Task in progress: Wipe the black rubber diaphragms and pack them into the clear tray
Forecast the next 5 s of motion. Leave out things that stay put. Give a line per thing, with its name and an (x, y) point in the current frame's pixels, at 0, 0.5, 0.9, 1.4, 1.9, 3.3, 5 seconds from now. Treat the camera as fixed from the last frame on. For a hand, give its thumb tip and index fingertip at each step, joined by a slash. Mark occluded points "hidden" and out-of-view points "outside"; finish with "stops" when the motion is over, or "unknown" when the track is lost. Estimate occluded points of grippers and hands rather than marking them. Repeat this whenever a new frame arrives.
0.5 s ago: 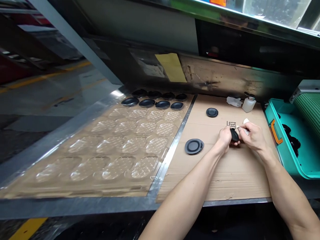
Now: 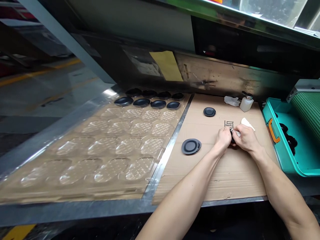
black rubber diaphragm: (233, 136) (232, 137) (230, 135) (232, 138) (230, 136) (226, 126) (211, 112)
white half-round sponge: (246, 123) (246, 123) (246, 123) (246, 123) (246, 123) (232, 121) (251, 123)
left hand: (229, 127)/(233, 131) (229, 128)/(234, 131) (228, 129)/(233, 129) (232, 129)/(237, 132) (229, 129)/(235, 130) (223, 121)/(230, 121) (208, 118)/(214, 107)
right hand: (234, 132)/(234, 133) (237, 131)/(236, 132) (234, 129)/(234, 133) (235, 132)/(234, 134) (237, 130)/(236, 130) (231, 129)/(228, 125) (248, 126)/(249, 125)

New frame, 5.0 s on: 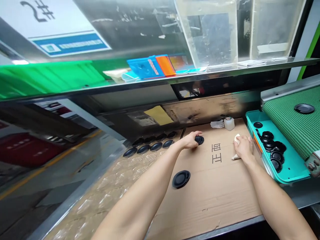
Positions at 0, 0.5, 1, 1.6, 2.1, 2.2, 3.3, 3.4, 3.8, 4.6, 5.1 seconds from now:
black rubber diaphragm: (304, 109) (274, 118) (243, 127) (214, 150) (218, 148) (216, 149) (216, 148) (216, 150) (217, 150) (217, 149) (213, 150)
white half-round sponge: (237, 138) (239, 139) (238, 142) (210, 144) (207, 154) (213, 140) (211, 155) (214, 161) (218, 142) (218, 142) (236, 135)
left hand: (196, 146)/(202, 133) (284, 104)/(276, 107) (257, 129)/(252, 121) (207, 145)/(212, 143) (209, 143)/(214, 142) (208, 143)/(213, 142) (208, 144)/(216, 144) (208, 145)/(216, 145) (210, 146)/(218, 144) (211, 145)/(217, 143) (204, 148)/(214, 144)
right hand: (235, 141)/(237, 140) (236, 142)/(236, 141) (238, 141)/(237, 141) (211, 152)/(210, 147) (209, 154)/(208, 148) (211, 152)/(211, 146) (210, 154)/(212, 151) (211, 157)/(213, 156) (215, 148)/(219, 143) (215, 147)/(221, 142) (236, 133)/(240, 131)

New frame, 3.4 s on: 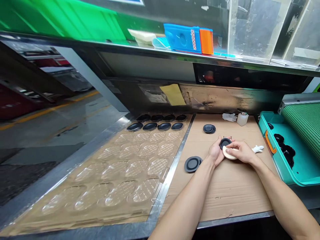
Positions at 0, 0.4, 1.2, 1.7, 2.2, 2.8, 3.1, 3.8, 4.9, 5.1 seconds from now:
black rubber diaphragm: (226, 143) (226, 144) (226, 142) (221, 142) (223, 144) (226, 142) (227, 143) (227, 142) (231, 146) (232, 148)
white half-round sponge: (228, 153) (231, 136) (232, 135) (250, 132) (247, 135) stops
small white cloth: (258, 149) (258, 149) (258, 149) (258, 149) (258, 149) (247, 120) (244, 111) (245, 111) (234, 143) (235, 143)
left hand: (221, 136)/(230, 138) (222, 137)/(231, 137) (224, 137)/(232, 136) (215, 138)/(226, 136) (216, 136)/(227, 139) (217, 133)/(228, 137) (217, 132)/(228, 137) (220, 133)/(228, 134) (228, 137)/(234, 150) (228, 137)/(234, 151)
right hand: (226, 149)/(225, 148) (228, 141)/(232, 137) (229, 140)/(233, 136) (251, 131)/(254, 129) (247, 135)/(251, 131) (248, 121)/(248, 122) (247, 109)/(246, 109) (247, 109)/(246, 109) (233, 143)/(233, 144) (232, 142)/(232, 144)

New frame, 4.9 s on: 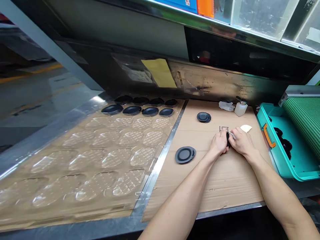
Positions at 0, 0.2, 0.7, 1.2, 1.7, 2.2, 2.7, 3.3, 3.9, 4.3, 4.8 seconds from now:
black rubber diaphragm: (228, 138) (229, 139) (227, 140) (227, 139) (228, 136) (228, 136) (218, 133) (220, 133) stops
white half-round sponge: (246, 128) (246, 128) (246, 128) (246, 128) (246, 128) (246, 128) (245, 128) (243, 129) (228, 126) (239, 126) (230, 131)
small white cloth: (231, 135) (232, 135) (231, 137) (231, 136) (232, 134) (232, 135) (239, 138) (243, 153) stops
left hand: (225, 128)/(231, 142) (226, 129)/(230, 143) (226, 129)/(230, 143) (226, 129)/(230, 143) (224, 129)/(230, 142) (226, 129)/(231, 142) (214, 129)/(224, 129) (215, 128)/(225, 130) (216, 127)/(224, 125) (216, 126)/(222, 126) (216, 128)/(223, 128)
right hand: (230, 135)/(230, 135) (230, 134)/(230, 136) (230, 135)/(230, 137) (229, 135)/(229, 137) (229, 135)/(229, 136) (229, 134)/(229, 136) (241, 126)/(242, 137) (239, 129)/(243, 124) (224, 136)/(222, 130) (236, 129)/(238, 120) (232, 138)/(226, 135)

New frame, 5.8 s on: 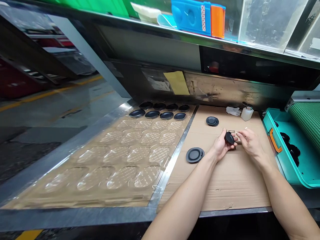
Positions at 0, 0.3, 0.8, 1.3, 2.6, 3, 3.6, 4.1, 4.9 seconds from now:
black rubber diaphragm: (229, 138) (233, 142) (230, 134) (233, 143) hidden hidden hidden hidden hidden
left hand: (225, 128)/(235, 135) (231, 129)/(238, 140) (238, 138)/(228, 126) (235, 136)/(233, 142) unknown
right hand: (238, 134)/(236, 135) (236, 136)/(235, 139) (245, 133)/(247, 131) (247, 135)/(247, 130) (254, 167)/(251, 157) outside outside outside outside

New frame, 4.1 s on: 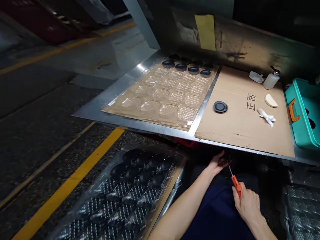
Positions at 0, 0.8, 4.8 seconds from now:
orange air blow gun: (237, 185) (237, 185) outside
left hand: (225, 151)/(225, 153) (226, 152)/(225, 152) (233, 85)/(231, 79)
right hand: (237, 188)/(238, 189) (237, 188)/(239, 191) (270, 147)/(264, 144)

